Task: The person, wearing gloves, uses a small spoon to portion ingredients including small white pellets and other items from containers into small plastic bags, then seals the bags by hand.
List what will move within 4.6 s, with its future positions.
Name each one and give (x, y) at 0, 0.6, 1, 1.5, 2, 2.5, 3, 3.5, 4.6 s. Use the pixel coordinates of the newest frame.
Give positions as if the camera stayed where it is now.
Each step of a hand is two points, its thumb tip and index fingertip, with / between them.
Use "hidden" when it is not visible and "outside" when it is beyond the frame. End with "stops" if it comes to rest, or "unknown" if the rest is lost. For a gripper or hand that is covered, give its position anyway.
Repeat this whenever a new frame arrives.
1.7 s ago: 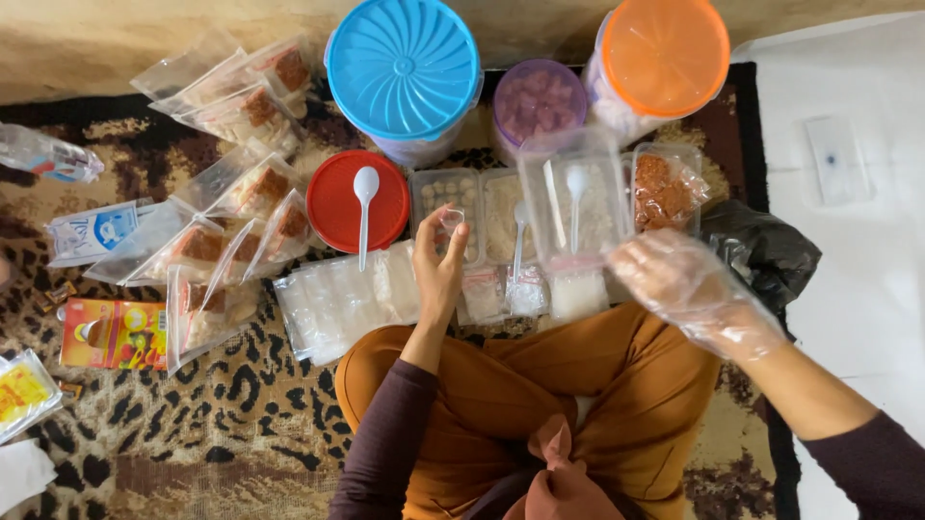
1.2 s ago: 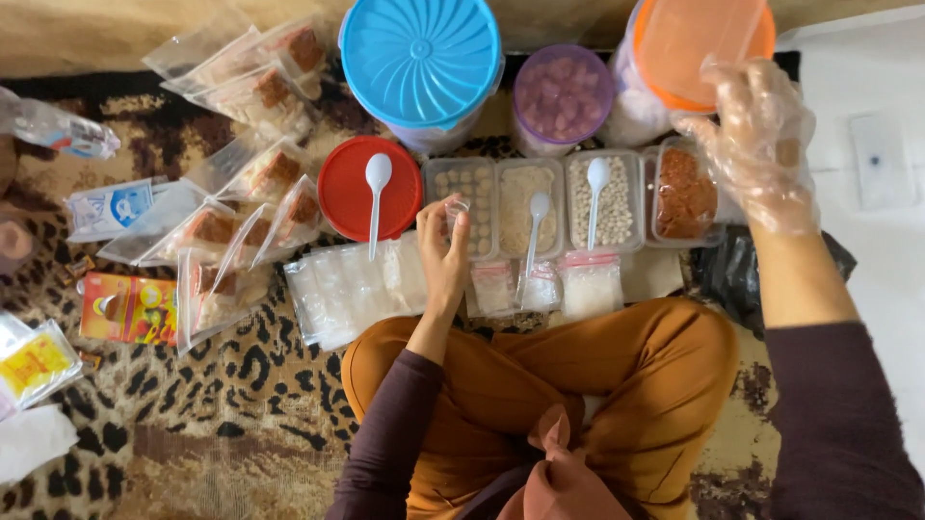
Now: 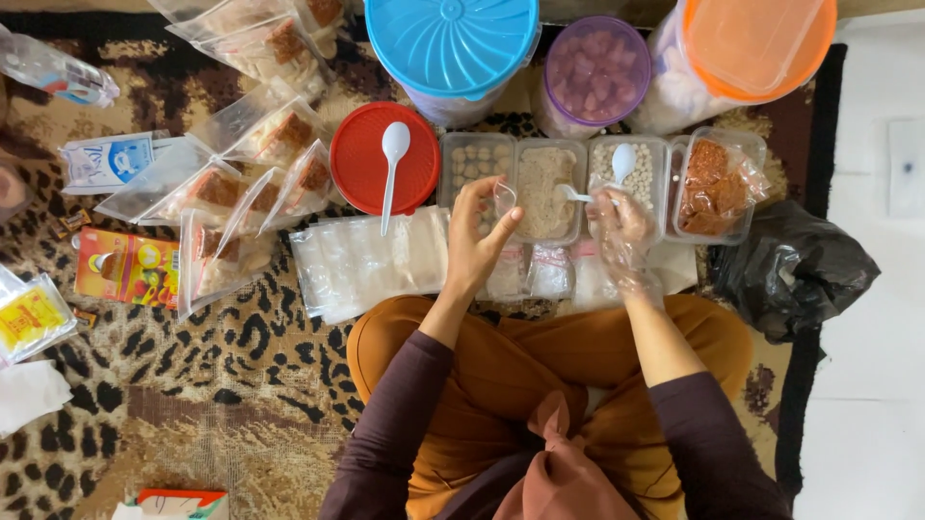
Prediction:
white plastic spoon: (585, 198) (608, 211) (595, 224) (570, 238) (585, 233) (590, 233) (594, 212) (594, 203) (585, 218)
small clear zip bag: (500, 202) (514, 226) (524, 226) (533, 240) (542, 237) (533, 232) (498, 198) (503, 200) (509, 205)
left hand: (525, 213)/(503, 179) (550, 238)/(531, 194) (550, 239)/(532, 203) (557, 245)/(545, 213) (562, 250)/(555, 207) (556, 243)/(545, 205) (515, 208)/(493, 176) (526, 213)/(500, 177) (530, 217)/(506, 185)
right hand: (597, 191)/(592, 189) (634, 217)/(628, 211) (660, 219)/(642, 217) (589, 232)/(574, 230) (621, 227)/(605, 224) (630, 227)/(618, 224) (624, 211)/(613, 209) (610, 207)/(605, 202) (604, 228)/(598, 221)

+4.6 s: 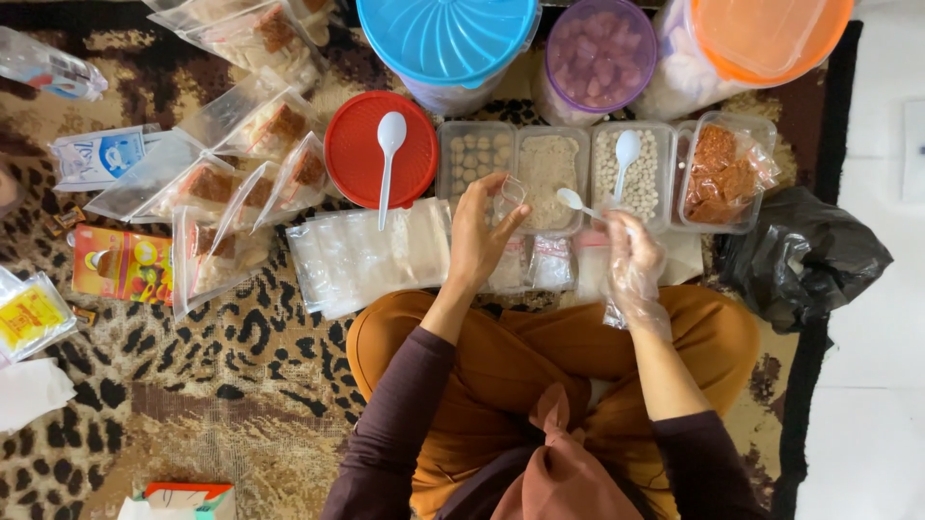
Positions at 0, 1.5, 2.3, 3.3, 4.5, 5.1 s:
white plastic spoon: (587, 209) (554, 223) (598, 205) (614, 203) (600, 220) (596, 215)
small clear zip bag: (509, 198) (522, 210) (509, 194) (522, 211) (512, 202) (509, 206)
left hand: (530, 210)/(505, 177) (544, 223)/(529, 182) (528, 205)/(506, 176) (544, 226)/(524, 184) (538, 212)/(509, 175) (538, 216)/(515, 179)
right hand: (607, 220)/(601, 213) (557, 219)/(550, 216) (625, 203)/(614, 201) (680, 201)/(661, 206) (636, 214)/(623, 216) (646, 216)/(628, 213)

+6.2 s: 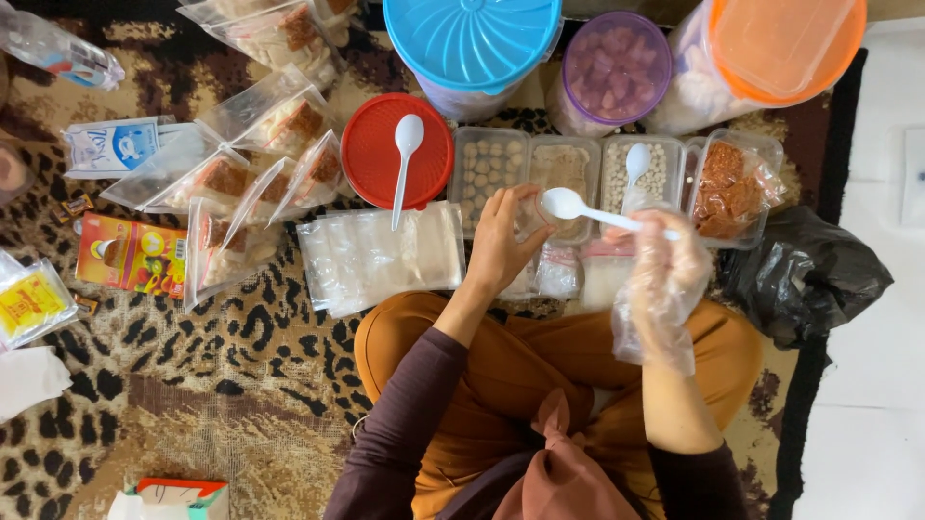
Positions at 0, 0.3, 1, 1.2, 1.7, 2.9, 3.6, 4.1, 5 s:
white plastic spoon: (600, 215) (629, 204) (579, 229) (598, 216) (603, 220) (596, 225) (640, 222) (577, 233) (592, 216)
right hand: (638, 215)/(628, 210) (680, 212)/(660, 206) (621, 227)/(613, 221) (619, 224)/(610, 220) (621, 225)/(612, 223) (635, 233)/(616, 228) (706, 226)/(687, 227) (596, 239)/(590, 235) (628, 224)/(615, 216)

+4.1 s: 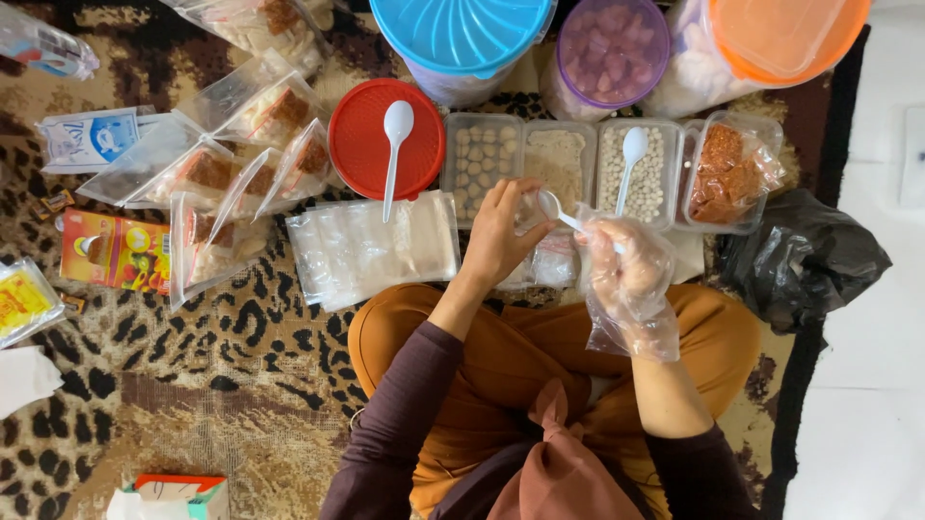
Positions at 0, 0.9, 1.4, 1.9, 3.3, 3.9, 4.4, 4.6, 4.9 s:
white plastic spoon: (572, 222) (588, 203) (617, 212) (597, 203) (604, 193) (570, 190) stops
small clear zip bag: (535, 209) (520, 206) (522, 207) (525, 206) (517, 182) (530, 201) (544, 219) stops
left hand: (555, 230)/(539, 187) (546, 217)/(528, 180) (547, 218)/(528, 180) (546, 218)/(527, 180) (536, 194)/(512, 165) (541, 204)/(527, 199) (548, 219)/(540, 213) stops
right hand: (592, 227)/(586, 223) (624, 211)/(611, 202) (674, 218)/(658, 216) (654, 194)/(632, 195) (642, 209)/(632, 196) (611, 240)/(626, 229) (561, 244)/(589, 201) (564, 227)/(590, 213) (563, 247)/(557, 184)

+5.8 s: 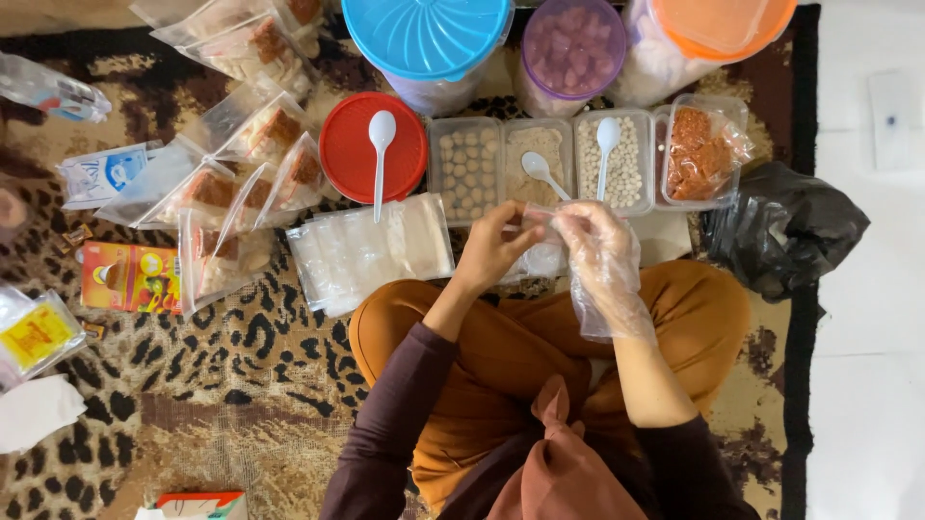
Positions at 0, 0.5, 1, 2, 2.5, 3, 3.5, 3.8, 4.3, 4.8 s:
small clear zip bag: (536, 222) (565, 297) (580, 358) (600, 408) (600, 410) (591, 395) (569, 341) (539, 322) (463, 262) (474, 242)
left hand: (549, 232)/(541, 218) (567, 306)/(555, 294) (588, 370)/(572, 366) (593, 413)/(585, 405) (592, 428)/(582, 394) (613, 417)/(552, 356) (604, 396)/(553, 342) (568, 361)/(523, 317) (491, 272)/(450, 238) (499, 250)/(468, 221)
right hand: (549, 224)/(554, 218) (591, 286)/(594, 283) (621, 357)/(619, 354) (599, 437)/(606, 402) (581, 426)/(599, 418) (590, 402)/(597, 411) (539, 350)/(554, 343) (528, 344)/(545, 326) (585, 258)/(580, 244) (579, 215)/(570, 211)

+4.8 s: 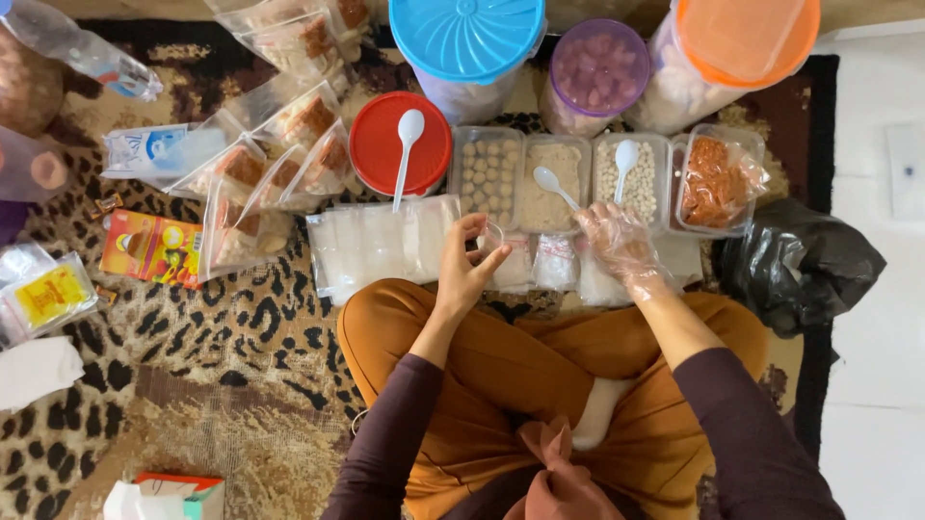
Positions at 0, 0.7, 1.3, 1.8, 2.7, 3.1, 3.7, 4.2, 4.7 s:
white plastic spoon: (562, 194) (569, 173) (584, 205) (616, 204) (597, 199) (575, 204) (605, 204) (544, 214) (589, 202)
small clear zip bag: (487, 238) (498, 210) (504, 215) (513, 215) (497, 210) (505, 213) stops
left hand: (512, 248)/(483, 218) (523, 214)/(496, 186) (527, 222)/(504, 193) (531, 230)/(516, 198) (519, 215)/(494, 188) (529, 223)/(507, 190) stops
right hand: (592, 229)/(583, 225) (569, 163)/(573, 150) (604, 197)/(586, 199) (654, 200)/(632, 197) (617, 191)/(602, 194) (583, 192)/(573, 196) (635, 198)/(622, 199) (548, 211)/(538, 210) (604, 201)/(592, 199)

